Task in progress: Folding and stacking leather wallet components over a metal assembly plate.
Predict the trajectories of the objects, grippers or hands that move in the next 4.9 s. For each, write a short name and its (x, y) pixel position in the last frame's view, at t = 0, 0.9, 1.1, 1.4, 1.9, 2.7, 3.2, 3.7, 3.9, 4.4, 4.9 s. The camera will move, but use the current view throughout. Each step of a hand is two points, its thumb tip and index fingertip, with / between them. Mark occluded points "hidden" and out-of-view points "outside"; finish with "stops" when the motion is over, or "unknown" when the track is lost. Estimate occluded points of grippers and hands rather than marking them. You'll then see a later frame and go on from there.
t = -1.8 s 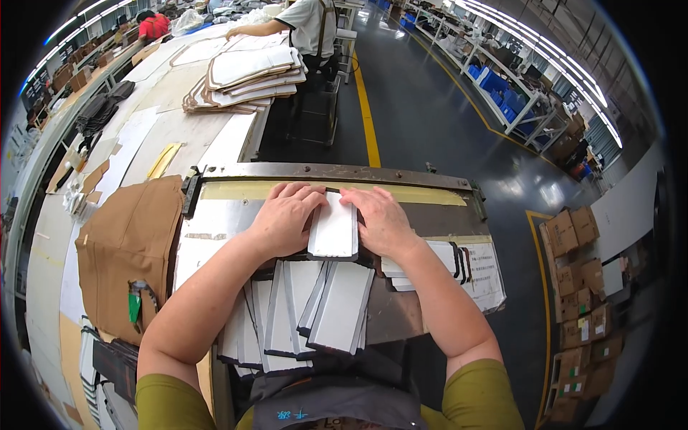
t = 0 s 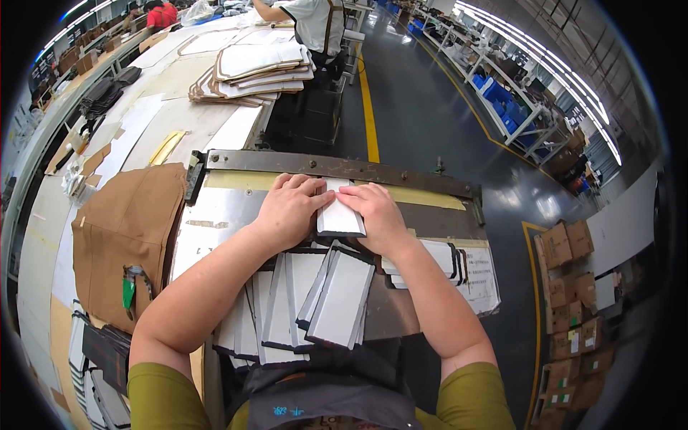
white-backed plaid wallet panel: (340, 209) (349, 235) (360, 286) (353, 298) stops
white-backed plaid wallet panel: (421, 258) (421, 258) (417, 255) (409, 246) (450, 152) (343, 208) (345, 216) (338, 223) (338, 222) (357, 186) (339, 203)
left hand: (313, 209)/(332, 196) (321, 218)/(349, 213) (320, 260)/(355, 271) (337, 279)/(362, 281) (352, 279)/(370, 255) (314, 222)/(331, 201) (315, 226)/(333, 202) (311, 225)/(327, 204) (309, 224)/(327, 205) (320, 201)/(343, 164) (310, 218)/(342, 207)
right hand: (352, 227)/(340, 195) (387, 222)/(387, 184) (424, 270)/(405, 237) (410, 254)/(400, 230) (439, 152)/(443, 146) (347, 231)/(339, 200) (346, 230)/(339, 204) (356, 220)/(349, 197) (362, 217)/(359, 196) (365, 208)/(356, 200) (348, 227)/(337, 194)

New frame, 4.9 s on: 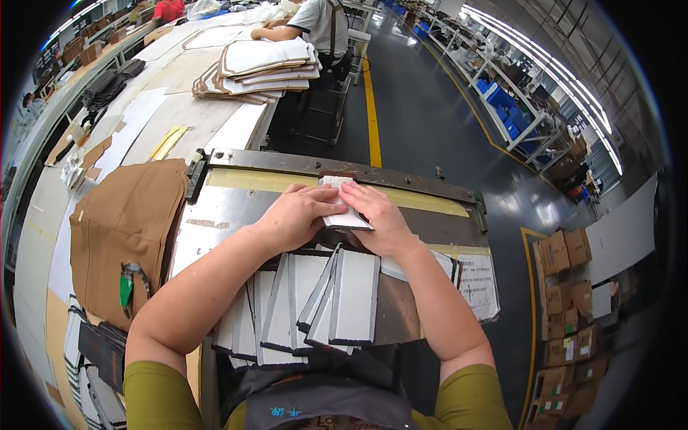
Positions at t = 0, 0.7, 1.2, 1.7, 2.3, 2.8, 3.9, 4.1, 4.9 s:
white-backed plaid wallet panel: (343, 204) (341, 208) (338, 218) (352, 300) stops
white-backed plaid wallet panel: (430, 264) (430, 264) (430, 264) (419, 264) (399, 221) (504, 191) (346, 210) (345, 214) (339, 199)
left hand: (313, 217)/(345, 208) (310, 219)/(333, 197) (309, 218)/(328, 208) (324, 271)/(354, 280) (350, 255)/(361, 241) (357, 275)/(372, 250) (319, 216)/(334, 195) (317, 219)/(335, 199) (326, 209)/(335, 193)
right hand: (350, 228)/(340, 195) (353, 217)/(342, 196) (356, 217)/(351, 195) (418, 279)/(404, 240) (390, 222)/(382, 206) (499, 176)/(496, 177) (347, 219)/(338, 195) (347, 219)/(339, 198) (357, 204)/(361, 186)

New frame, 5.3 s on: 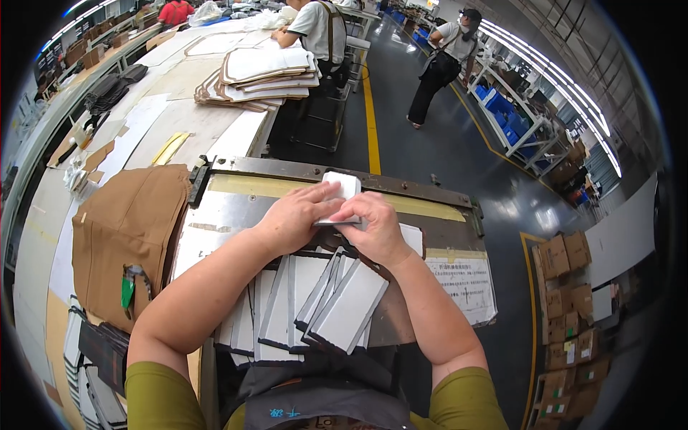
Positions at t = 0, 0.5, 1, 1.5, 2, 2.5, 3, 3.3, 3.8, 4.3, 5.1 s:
white-backed plaid wallet panel: (341, 199) (337, 205) (337, 214) (336, 219) (332, 219) (353, 304) stops
white-backed plaid wallet panel: (410, 239) (410, 239) (410, 239) (410, 239) (410, 239) (378, 221) (338, 213) (343, 213) (340, 219) (341, 217) (340, 225)
left hand: (318, 225)/(342, 200) (312, 226)/(334, 208) (307, 214)/(325, 201) (308, 220)/(327, 201) (307, 217)/(325, 204) (336, 282)/(364, 282) (313, 210)/(330, 187) (317, 219)/(332, 208) (316, 221)/(333, 207) (314, 222)/(334, 205) (314, 222)/(331, 212)
right hand: (342, 224)/(340, 216) (341, 227)/(334, 203) (342, 223)/(335, 201) (343, 222)/(334, 201) (359, 222)/(356, 203) (396, 243)/(385, 212) (338, 212)/(326, 202) (346, 232)/(335, 216) (346, 226)/(339, 203) (347, 224)/(338, 202) (357, 221)/(349, 199)

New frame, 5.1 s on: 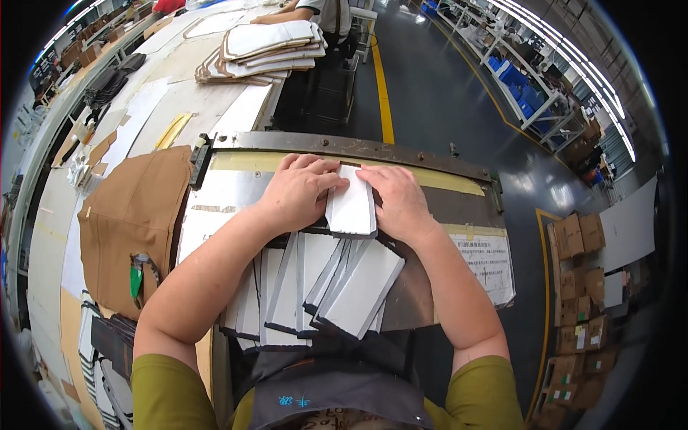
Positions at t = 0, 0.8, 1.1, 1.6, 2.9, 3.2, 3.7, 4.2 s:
white-backed plaid wallet panel: (351, 201) (374, 163) (371, 162) (349, 188) (346, 202) (343, 203) (398, 205) (372, 280)
left hand: (324, 198)/(343, 187) (325, 146)/(340, 160) (326, 163)/(326, 128) (327, 204)/(353, 187) (320, 195)/(337, 179) (317, 194)/(334, 180) (317, 161)/(332, 132) (350, 245)/(358, 213)
right hand: (370, 196)/(362, 172) (389, 169)/(394, 162) (382, 180)/(379, 179) (351, 208)/(345, 173) (360, 202)/(349, 181) (366, 196)/(357, 172) (396, 206)/(383, 184) (376, 254)/(374, 217)

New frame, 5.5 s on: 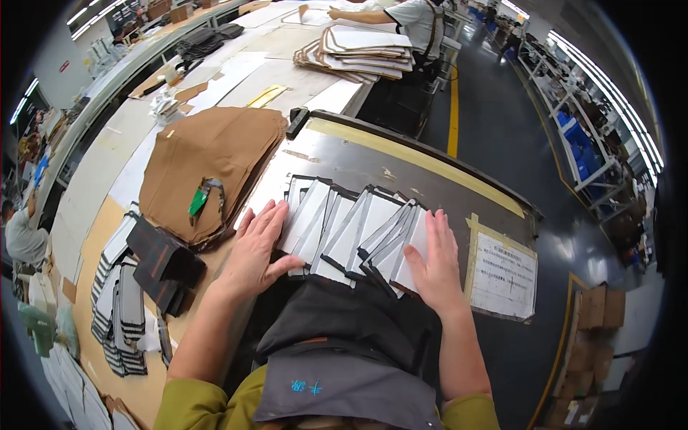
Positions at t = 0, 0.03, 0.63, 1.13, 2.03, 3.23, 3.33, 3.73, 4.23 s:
stack of plaid wallet panels: (349, 234) (350, 234) (354, 237) (364, 242) (327, 230) (413, 202) (421, 188) (412, 190) (382, 188)
left hand: (302, 260)/(284, 205) (306, 264)/(288, 205) (335, 217)/(339, 195) (363, 225)/(373, 198) (284, 255)/(300, 209) (380, 215)/(392, 188) (392, 205)/(404, 172) (392, 205)/(397, 157) (354, 207)/(365, 159)
right hand: (407, 248)/(433, 214) (405, 247)/(433, 214) (399, 245)/(424, 211) (390, 247)/(418, 211) (355, 227)/(378, 194) (455, 180)/(426, 179) (469, 177)/(436, 175) (447, 168)/(437, 169) (424, 173)/(423, 177)

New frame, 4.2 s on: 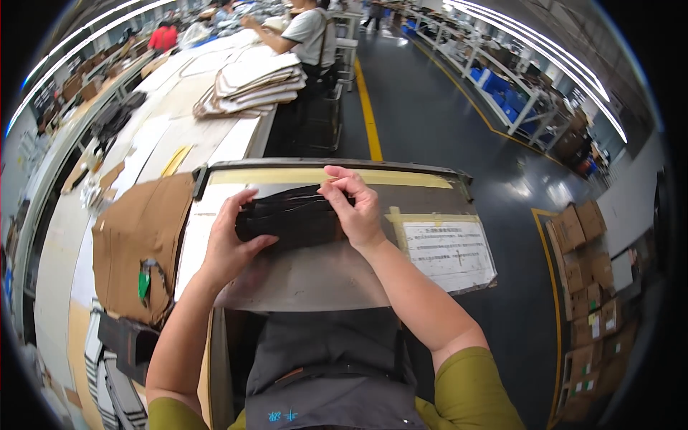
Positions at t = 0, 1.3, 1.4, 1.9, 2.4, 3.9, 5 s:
stack of plaid wallet panels: (290, 217) (275, 244) (275, 245) (217, 269) (111, 381) (139, 375) (267, 362)
left hand: (270, 244)/(262, 197) (233, 228)/(241, 225) (234, 233)/(239, 226) (231, 291)/(217, 263) (97, 377)/(102, 367) (132, 377)/(125, 358) (150, 374)/(134, 359)
right hand: (322, 189)/(325, 192) (286, 262)/(281, 209) (287, 258)/(283, 216) (246, 287)/(247, 262) (250, 255)/(242, 236) (247, 302)/(240, 278) (267, 373)/(263, 357)

